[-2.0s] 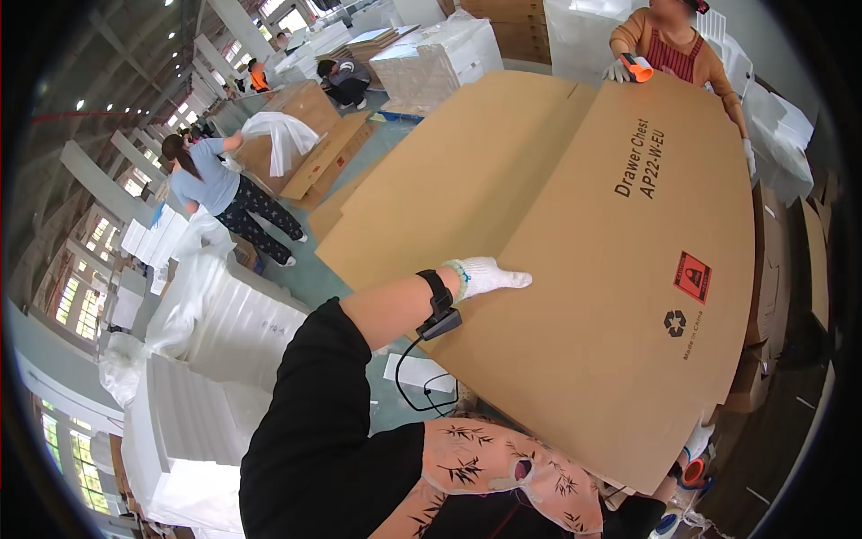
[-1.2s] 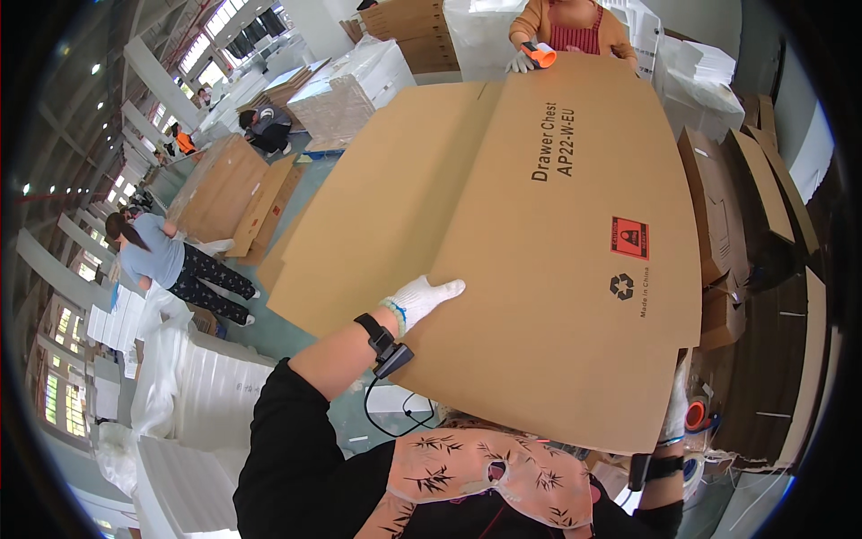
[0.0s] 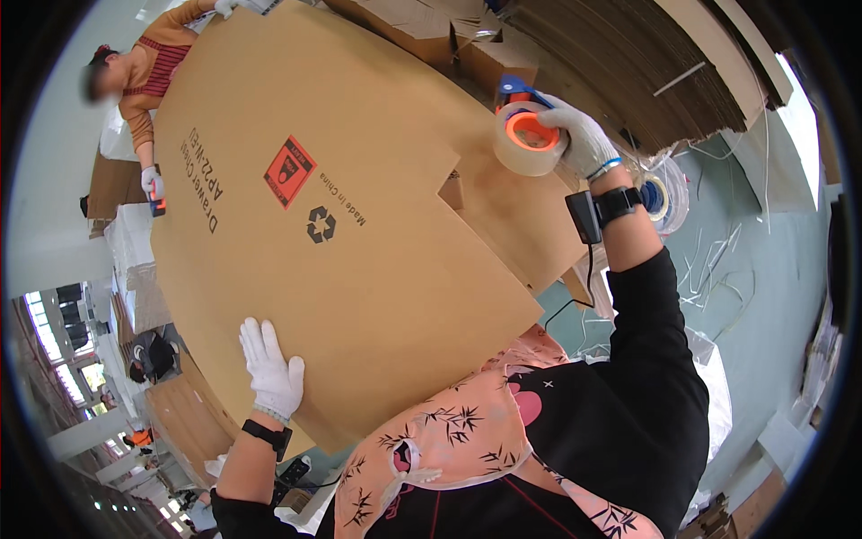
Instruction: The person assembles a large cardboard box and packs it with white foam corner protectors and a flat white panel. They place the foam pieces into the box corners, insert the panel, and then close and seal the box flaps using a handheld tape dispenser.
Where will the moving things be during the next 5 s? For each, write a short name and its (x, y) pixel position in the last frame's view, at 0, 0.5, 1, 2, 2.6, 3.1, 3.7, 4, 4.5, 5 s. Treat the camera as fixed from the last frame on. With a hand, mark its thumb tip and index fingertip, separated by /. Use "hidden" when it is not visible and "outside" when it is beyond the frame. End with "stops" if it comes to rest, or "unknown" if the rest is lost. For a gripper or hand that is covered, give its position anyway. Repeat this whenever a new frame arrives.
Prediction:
large printed cardboard box: (330, 229) (309, 236) (309, 236) (290, 218) (281, 199) (313, 249) (226, 261) (255, 240) (271, 229) (279, 226)
orange and blue tape dispenser: (528, 132) (542, 204) (414, 254) (267, 314) (480, 346) (583, 145) (559, 128) (560, 130) (561, 134) (563, 139)
folded cardboard liner: hidden hidden hidden hidden hidden hidden hidden hidden (508, 78) (527, 107)
left hand: (293, 363)/(264, 324) (317, 348)/(281, 313) (306, 347)/(287, 297) (312, 353)/(301, 312) (313, 337)/(294, 302) (340, 414)/(306, 405) (264, 457)/(270, 441) (279, 464)/(294, 446) (288, 464)/(299, 463) (261, 393)/(243, 391)
right hand: (540, 116)/(523, 105) (529, 194)/(503, 187) (473, 227)/(473, 215) (269, 328)/(269, 309) (472, 325)/(463, 311) (587, 152)/(574, 140) (569, 131)/(584, 119) (530, 102)/(537, 66) (540, 105)/(540, 82) (549, 133)/(560, 125)

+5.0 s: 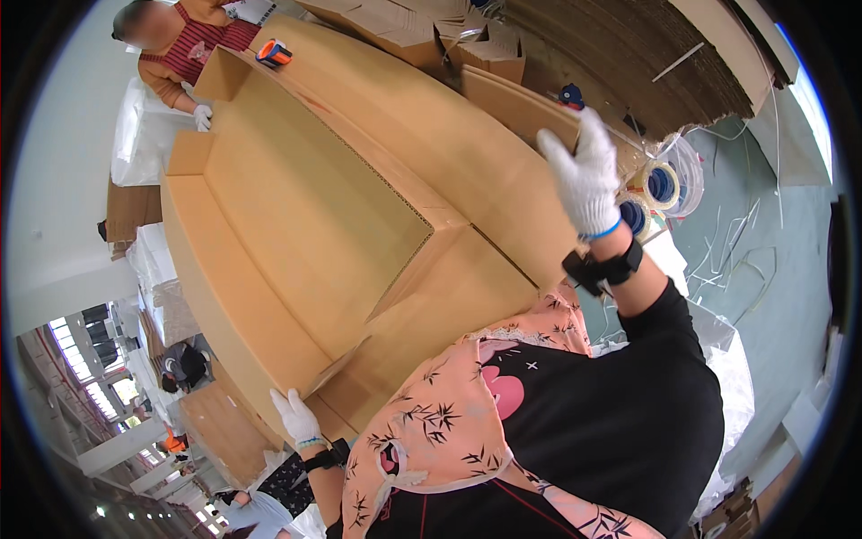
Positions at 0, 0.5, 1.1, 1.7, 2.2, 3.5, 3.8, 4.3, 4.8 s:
large printed cardboard box: (296, 236) (277, 232) (257, 276) (262, 271) (278, 251) (278, 235) (278, 235) (278, 235) (271, 280)
folded cardboard liner: (519, 108) (410, 152) (300, 299) (314, 325) hidden hidden hidden hidden hidden
short cardboard strip: hidden hidden hidden hidden hidden outside (273, 252) (238, 267) (357, 292)
left hand: (289, 393)/(272, 391) (297, 381)/(272, 378) (322, 354)/(291, 349) (317, 349)/(294, 329) (312, 355)/(305, 340) (283, 371)/(268, 353) (238, 370)/(235, 336) (264, 343)/(265, 323) (294, 391)/(280, 373)
right hand: (542, 133)/(555, 122) (430, 171)/(456, 178) (298, 290)/(321, 280) (309, 338)/(327, 321) (440, 193)/(431, 194) (720, 41)/(708, 29) (393, 306)/(388, 272) (291, 262)/(274, 233) (381, 244)/(376, 240)

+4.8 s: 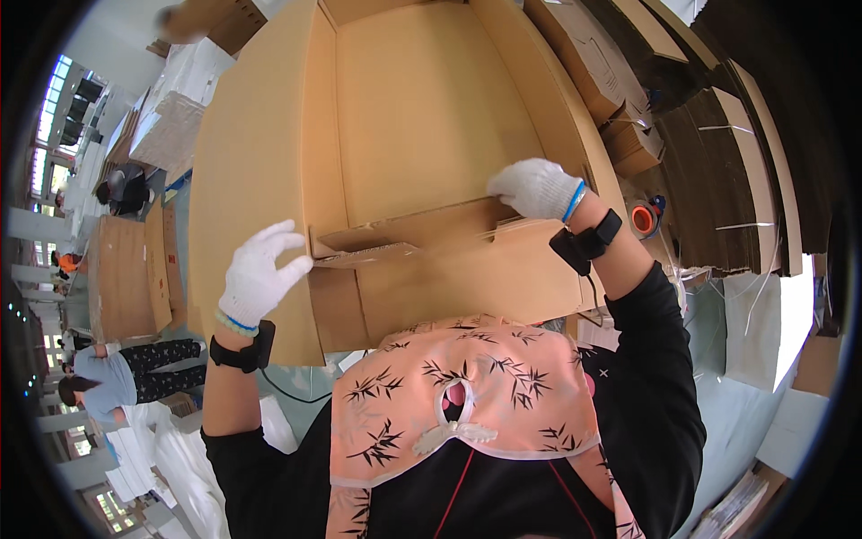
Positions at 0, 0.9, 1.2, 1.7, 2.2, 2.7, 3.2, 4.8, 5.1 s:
large printed cardboard box: (377, 148) (439, 127) (431, 135) (515, 199) (515, 199) (515, 199) (515, 199) (330, 152) (339, 156)
short cardboard strip: (411, 226) (443, 221) stops
white foam corner protector: hidden hidden hidden hidden hidden (547, 509) (588, 382) (341, 241) (346, 236)
white foam corner protector: hidden hidden hidden hidden hidden (557, 521) (635, 318) (429, 171) (570, 171)
left hand: (309, 272)/(302, 243) (364, 228)/(354, 211) (347, 217)/(345, 192) (454, 313)/(468, 275) (499, 372)/(504, 340) (471, 369)/(470, 340) (482, 350)/(490, 277) (346, 243)/(307, 217) (347, 239)/(308, 212)
right hand: (505, 197)/(498, 192) (521, 385)/(523, 386) (502, 458)/(499, 458) (568, 469)/(567, 470) (583, 463)/(586, 465) (537, 518)/(530, 516) (626, 380)/(645, 334) (467, 146)/(434, 124) (572, 181)/(566, 180)

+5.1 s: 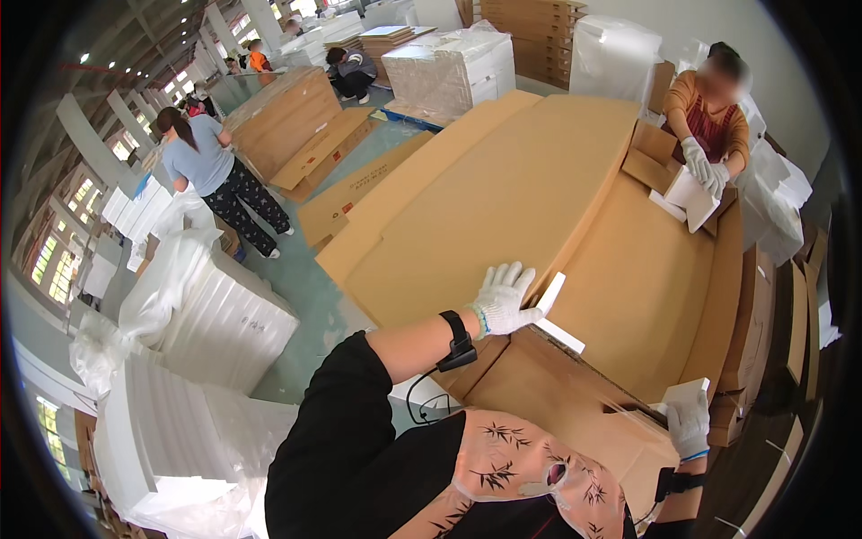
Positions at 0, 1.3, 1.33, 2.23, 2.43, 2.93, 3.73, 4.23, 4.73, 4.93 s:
large printed cardboard box: (572, 256) (615, 260) (616, 261) (582, 249) (583, 243) (593, 263) (649, 275) stops
white foam corner protector: (551, 317) (556, 298) stops
flat white foam block: hidden outside outside (693, 384) (625, 349) (613, 358) (640, 375) (633, 376) stops
left hand: (535, 314)/(525, 269) (506, 269)/(502, 235) (507, 269)/(503, 234) (532, 298)/(523, 256) (533, 295)/(524, 252) (512, 282)/(510, 252) (608, 357)/(605, 344) (595, 315)/(609, 294) (584, 331)/(605, 308) (585, 332)/(605, 311)
right hand: (678, 406)/(675, 402) outside outside (692, 446)/(709, 435) (652, 377)/(662, 361) (623, 404)/(642, 386) (663, 536)/(677, 529) unknown

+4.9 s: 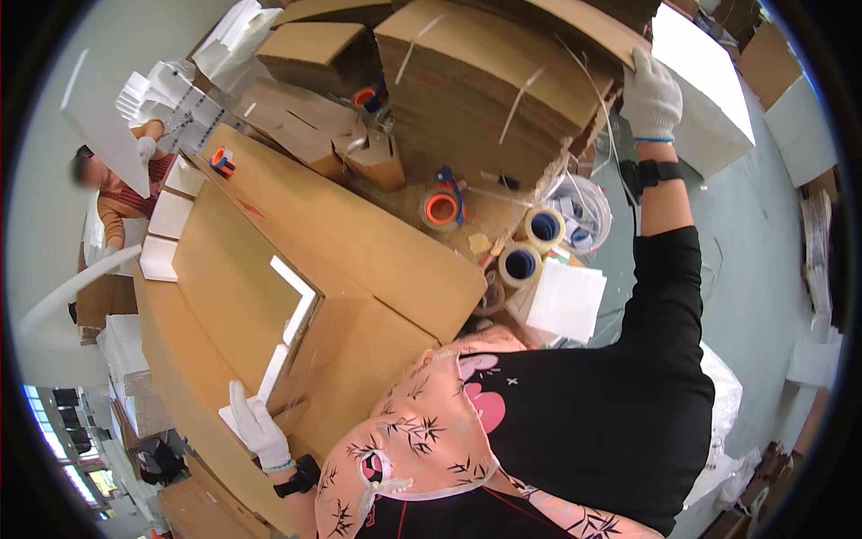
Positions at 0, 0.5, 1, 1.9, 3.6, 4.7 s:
large printed cardboard box: (215, 310) (215, 310) (215, 310) (215, 310) (215, 310) (225, 402)
long cardboard strip: (586, 27) (585, 232) (320, 379) (274, 335) hidden (266, 383)
left hand: (253, 408)/(235, 390) (224, 410)/(222, 381) (184, 411)/(192, 385) (207, 384)/(213, 383) unknown
right hand: (627, 67)/(635, 50) (688, 313)/(677, 269) (495, 349)/(476, 318) (314, 229)/(292, 185) (354, 517)/(341, 520) (278, 257)/(268, 243)

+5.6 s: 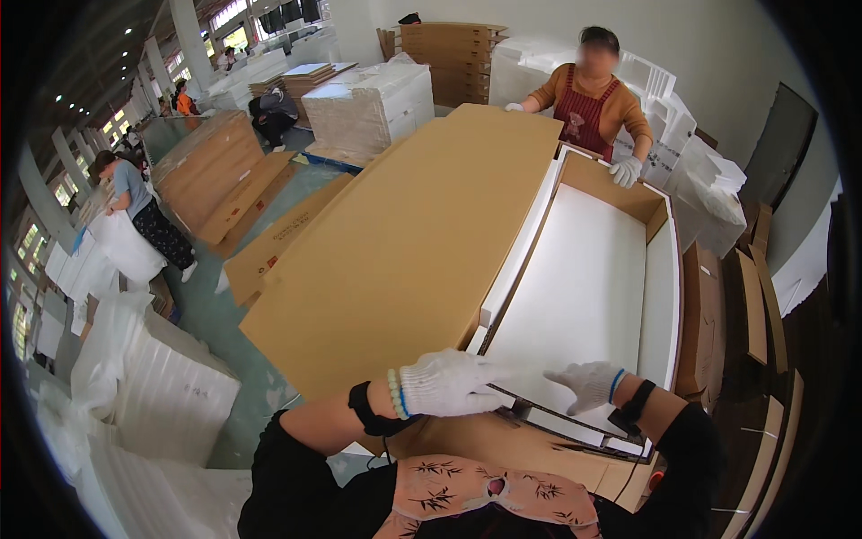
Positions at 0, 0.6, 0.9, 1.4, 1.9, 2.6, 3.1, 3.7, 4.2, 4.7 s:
large printed cardboard box: (498, 276) (457, 272) (458, 303) (616, 362) (522, 362) (187, 278) (187, 278) (187, 278) hidden hidden
large white foam panel: (572, 303) (578, 307) (587, 291) hidden hidden hidden hidden hidden hidden hidden
large printed cardboard box: (525, 451) (525, 451) (525, 451) (525, 451) (525, 451) (525, 451) (525, 451) (443, 325) (427, 301) (623, 363)
left hand: (495, 399)/(506, 374) (308, 407)/(302, 381) (352, 455)/(346, 427) (315, 392)/(304, 377) (326, 422)/(323, 397) (296, 442)/(295, 441) (290, 445)/(288, 443) (282, 343)/(291, 342) (246, 320)/(249, 307) (507, 516)/(567, 488)
right hand: (572, 410)/(548, 375) (608, 427)/(606, 432) (613, 404)/(610, 402) (634, 459)/(642, 443) (576, 536)/(590, 518) (394, 448)/(396, 420) (404, 447)/(403, 424) (431, 393)/(442, 392) (471, 404)/(482, 403) (482, 425)/(508, 414)

